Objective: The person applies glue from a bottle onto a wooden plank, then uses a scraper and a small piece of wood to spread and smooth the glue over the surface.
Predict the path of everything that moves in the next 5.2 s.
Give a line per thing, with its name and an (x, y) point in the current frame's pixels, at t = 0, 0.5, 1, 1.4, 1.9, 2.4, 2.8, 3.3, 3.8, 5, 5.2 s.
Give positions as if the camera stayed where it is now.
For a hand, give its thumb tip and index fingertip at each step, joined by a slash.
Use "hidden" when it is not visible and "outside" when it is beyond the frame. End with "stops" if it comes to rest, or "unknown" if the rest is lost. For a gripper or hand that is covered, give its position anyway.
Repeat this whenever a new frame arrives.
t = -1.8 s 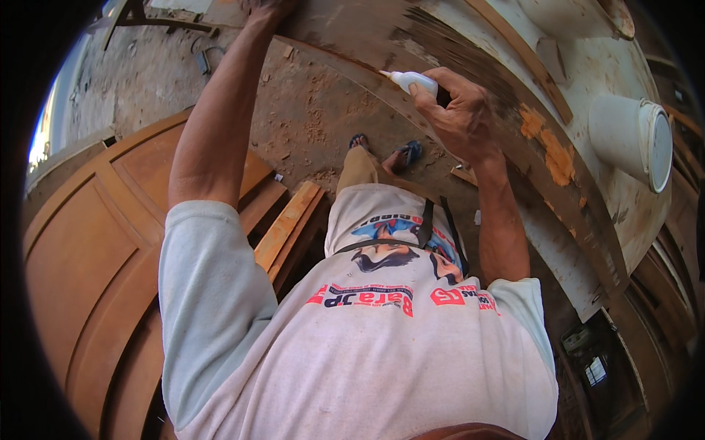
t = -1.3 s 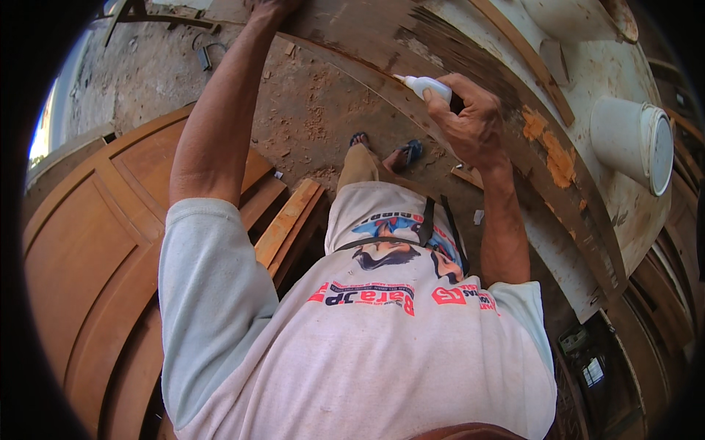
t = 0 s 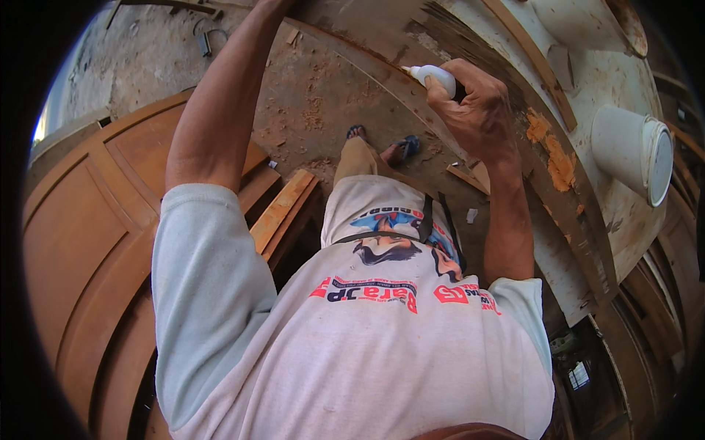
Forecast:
small white glue bottle: (434, 79) (430, 73) (416, 67) (414, 65) (415, 66) (500, 112) (549, 239) (559, 278) hidden hidden hidden
right hand: (432, 82)/(439, 78) (423, 74)/(444, 77) (412, 67)/(432, 71) (408, 66)/(426, 67) (411, 69)/(427, 71) (502, 124)/(500, 117) (549, 246)/(547, 239) (564, 256)/(576, 255) (242, 139)/(257, 95) (513, 185)/(537, 170) (505, 179)/(529, 165)

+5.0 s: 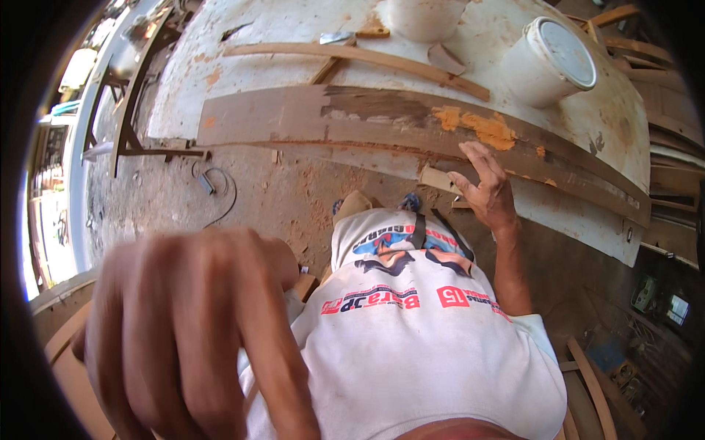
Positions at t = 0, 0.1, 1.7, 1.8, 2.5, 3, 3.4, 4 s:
metal scraper with yellow handle: (355, 35) (355, 35) (364, 32) (363, 30) (451, 128) (470, 159) (441, 164) (420, 157)
left hand: (120, 392)/outside (148, 149)/(230, 93) (362, 39)/(360, 27) (362, 38)/(362, 28) (428, 145)/(443, 135) (250, 95)/(229, 90) (219, 89)/(207, 87) (213, 86)/(205, 86)
right hand: (458, 168)/(467, 143) (451, 167)/(460, 145) (445, 197)/(468, 183) (447, 199)/(469, 186) (443, 160)/(460, 123) (476, 187)/(473, 156) (460, 188)/(438, 162) (435, 172)/(407, 151)

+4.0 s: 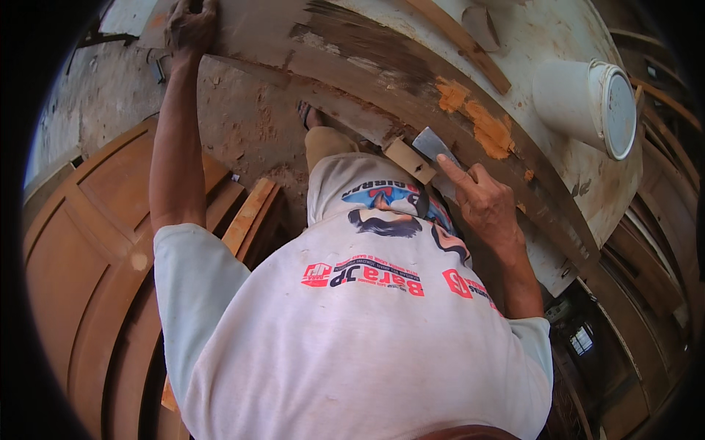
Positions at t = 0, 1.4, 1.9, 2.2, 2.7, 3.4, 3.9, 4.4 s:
metal scraper with yellow handle: (445, 161) (414, 134) (409, 137) (364, 106) (416, 103) (502, 163) (521, 199) (513, 165)
left hand: outside outside (208, 8)/(198, 3) (210, 7)/(202, 3) (207, 10)/(199, 5) (208, 11)/(200, 5) (211, 8)/(198, 2) (240, 80)/(290, 3)
right hand: (451, 177)/(433, 148) (434, 166)/(417, 137) (412, 162)/(400, 131) (372, 135)/(353, 102) (409, 138)/(417, 98) (472, 177)/(497, 150) (493, 201)/(512, 186) (482, 193)/(518, 151)

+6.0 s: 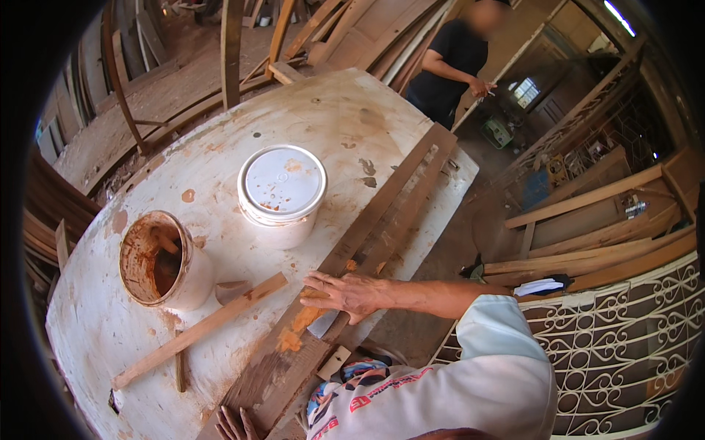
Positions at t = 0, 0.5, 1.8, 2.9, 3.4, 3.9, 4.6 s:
left hand: (270, 431)/(227, 404) (260, 421)/(223, 396) unknown
right hand: (354, 319)/(303, 299) (351, 321)/(301, 301) (341, 327)/(296, 301) (341, 328)/(297, 301) (343, 328)/(297, 301) (345, 326)/(300, 301) (348, 324)/(302, 300)

